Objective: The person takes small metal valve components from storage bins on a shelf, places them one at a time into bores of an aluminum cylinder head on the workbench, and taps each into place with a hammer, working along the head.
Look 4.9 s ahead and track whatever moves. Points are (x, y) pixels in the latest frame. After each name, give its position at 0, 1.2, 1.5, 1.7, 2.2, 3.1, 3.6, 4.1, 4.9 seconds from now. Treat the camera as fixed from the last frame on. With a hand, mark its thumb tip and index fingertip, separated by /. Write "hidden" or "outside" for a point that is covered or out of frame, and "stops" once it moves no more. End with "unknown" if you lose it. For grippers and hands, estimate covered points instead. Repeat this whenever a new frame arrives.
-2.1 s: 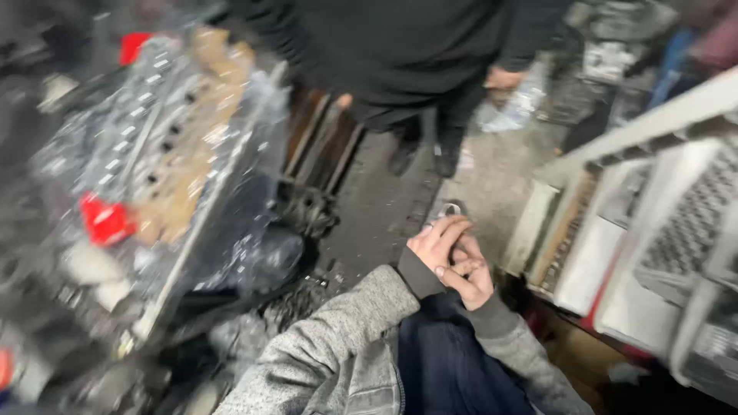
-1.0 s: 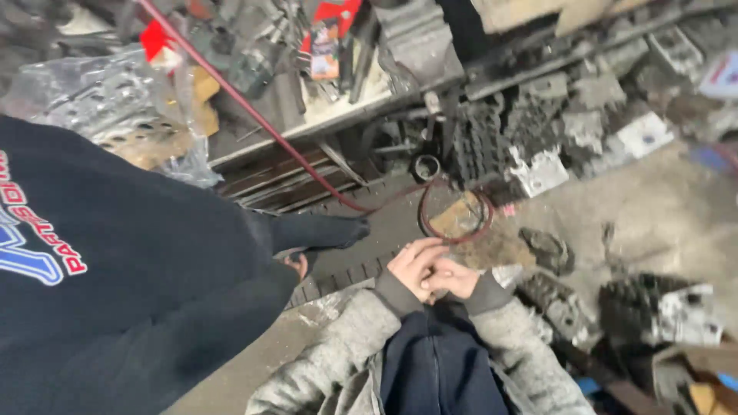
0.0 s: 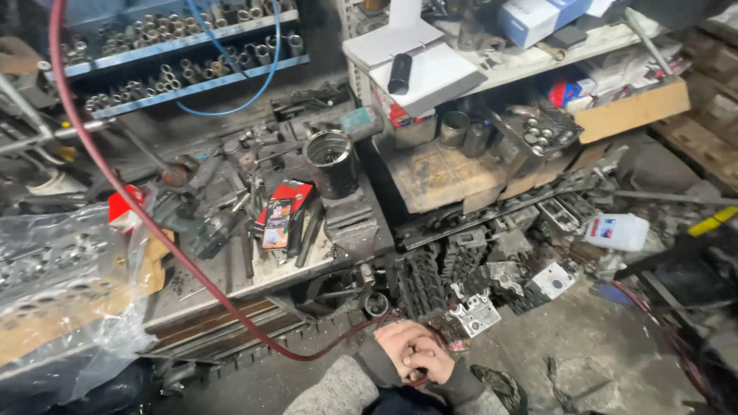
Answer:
left hand: (423, 356)/(428, 337) (592, 172)/(604, 162) (659, 156)/(664, 150) (683, 154)/(680, 153) outside outside outside outside outside
right hand: (411, 363)/(400, 353) (578, 185)/(567, 184) (635, 176)/(621, 176) (669, 176)/(655, 173) (714, 168)/(706, 164) outside outside outside outside

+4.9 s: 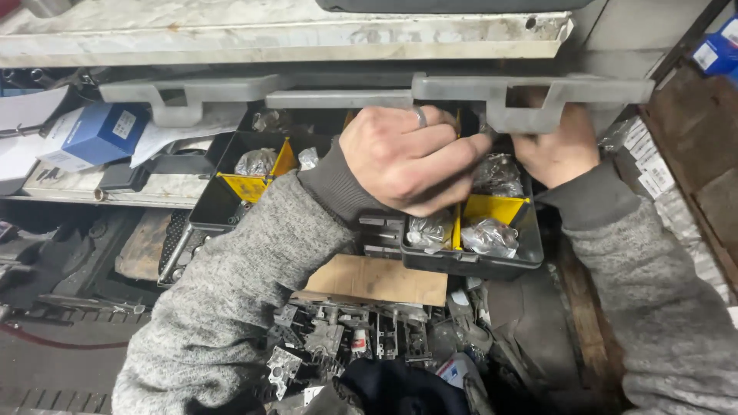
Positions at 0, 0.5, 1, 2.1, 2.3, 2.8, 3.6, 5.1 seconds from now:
translucent lid of parts organizer: (375, 92) (368, 96) (366, 89) (374, 74) (362, 86) (312, 126) (308, 142) (300, 209)
clear plastic bag of valve seals: (530, 144) (532, 152) (473, 129) (484, 126) (469, 135) (430, 177) (439, 208) (460, 263)
left hand: (461, 161)/(481, 139) (485, 178)/(537, 142) (453, 128)/(501, 126) (472, 133)/(519, 126) (462, 142)/(503, 137) (407, 174)/(446, 174) (414, 188)/(446, 175) (420, 263)/(420, 238)
right hand: (514, 126)/(504, 109) (518, 149)/(524, 117) (490, 105)/(485, 78) (459, 132)/(462, 98) (447, 145)/(448, 107) (450, 156)/(442, 135) (611, 222)/(565, 254) (589, 357)/(555, 319)

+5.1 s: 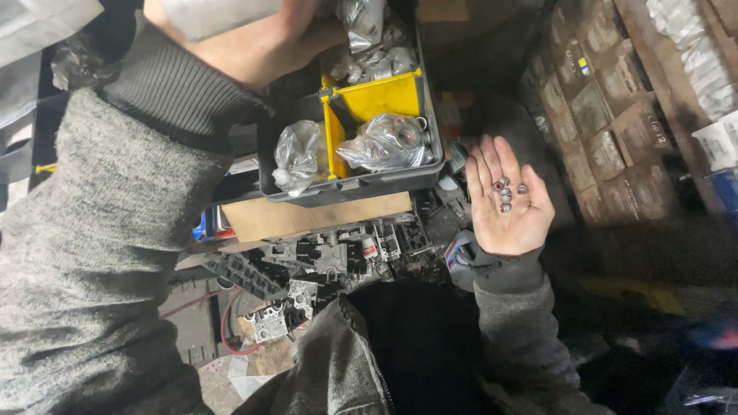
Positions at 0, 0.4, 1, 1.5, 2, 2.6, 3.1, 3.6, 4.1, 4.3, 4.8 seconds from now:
translucent lid of parts organizer: (196, 12) (195, 35) (193, 65) (192, 99) (231, 62) (212, 73) (219, 77) (268, 173) (328, 146) (328, 146) hidden
clear plastic bag of valve seals: (363, 23) (378, 49) (396, 80) hidden hidden hidden hidden hidden hidden hidden hidden
handful of small metal valve seals: (507, 194) (499, 204) hidden hidden hidden hidden hidden hidden (357, 410) outside outside
right hand: (529, 169)/(497, 142) (538, 162)/(513, 173) (404, 85)/(415, 78) (409, 82)/(408, 65) (439, 69)/(436, 55) (419, 59)/(424, 49) (415, 72)/(420, 70) (436, 116)/(444, 88) (357, 339)/(340, 392) outside outside

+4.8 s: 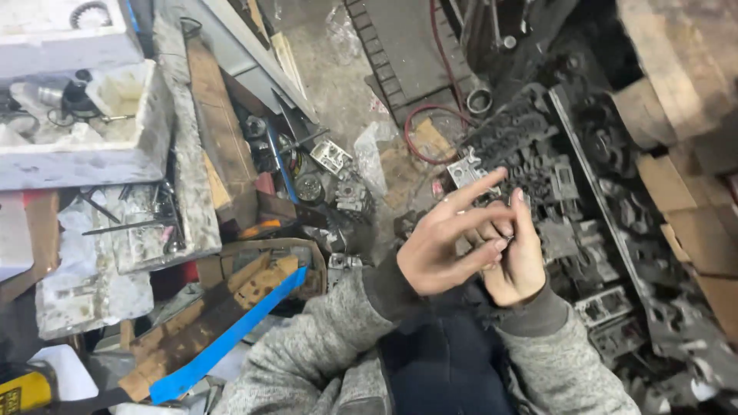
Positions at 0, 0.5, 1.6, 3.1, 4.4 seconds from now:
handful of small metal valve seals: (494, 240) (354, 50) hidden hidden hidden
left hand: (494, 246)/(501, 209) (317, 35)/(351, 13) outside outside outside
right hand: (528, 191)/(507, 222) outside/(356, 30) outside outside outside

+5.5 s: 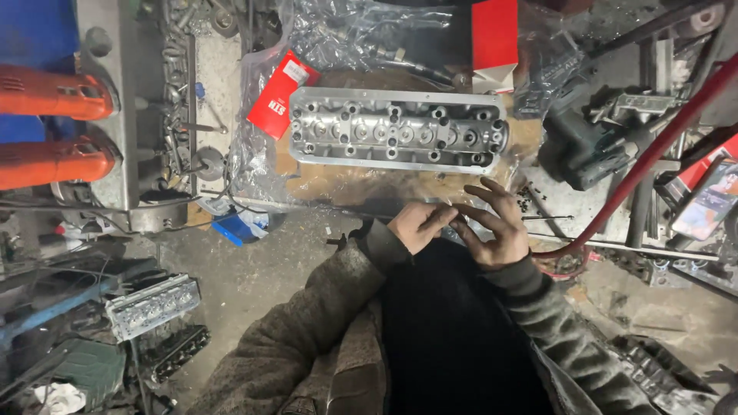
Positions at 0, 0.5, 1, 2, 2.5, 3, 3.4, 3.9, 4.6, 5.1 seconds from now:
small metal valve seal: (454, 211) (458, 212) (462, 216) (458, 214) (463, 200) (474, 180) (483, 163) (494, 143) stops
small metal valve seal: hidden hidden hidden hidden hidden hidden hidden hidden (447, 207) (445, 185)
left hand: (454, 212)/(449, 226) (453, 213)/(452, 218) (448, 211)/(453, 214) (445, 209)/(447, 228) (444, 202)/(453, 214) (436, 210)/(452, 215) (431, 207)/(451, 210) (426, 204)/(444, 194) (436, 204)/(448, 199) (418, 202)/(423, 195)
right hand: (455, 226)/(458, 206) (456, 222)/(460, 208) (458, 221)/(464, 210) (458, 221)/(459, 209) (464, 194)/(467, 188) (479, 144)/(482, 145) (480, 138)/(484, 130) (473, 183)/(476, 172) (448, 213)/(451, 198) (448, 137)/(456, 135)

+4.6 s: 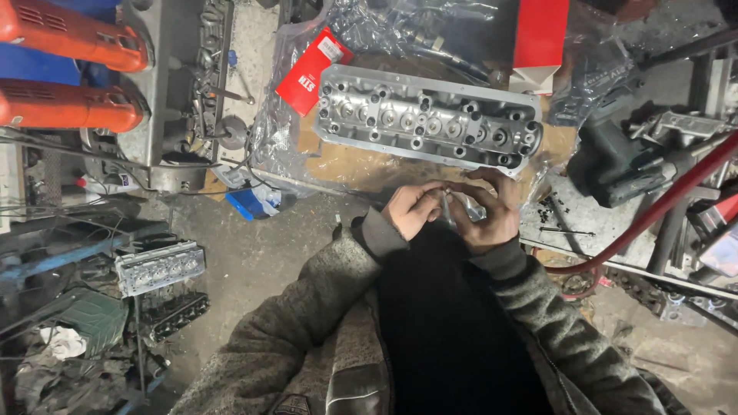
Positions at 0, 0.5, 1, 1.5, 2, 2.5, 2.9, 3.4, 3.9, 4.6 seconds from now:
handful of small metal valve seals: hidden hidden hidden (391, 179) (391, 173) hidden hidden hidden (391, 160) (399, 165)
small metal valve seal: (445, 189) (443, 166) (440, 142) (437, 116) stops
small metal valve seal: hidden hidden hidden hidden (418, 169) hidden hidden hidden (439, 125) (439, 125)
left hand: (439, 192)/(451, 188) (421, 190)/(426, 183) (424, 182)/(428, 173) (407, 184)/(414, 176) (416, 185)/(410, 185) (386, 151)/(395, 147) (383, 143)/(388, 158) (403, 160)/(404, 151) (404, 166)/(398, 155) (403, 169)/(402, 151)
right hand: (449, 201)/(454, 186) (455, 125)/(464, 123) (464, 117)/(471, 115) (419, 188)/(410, 168) (427, 170)/(427, 157) (447, 124)/(450, 123) (447, 129)/(453, 116) (442, 139)/(446, 123) (407, 160)/(408, 153) (413, 156)/(414, 150)

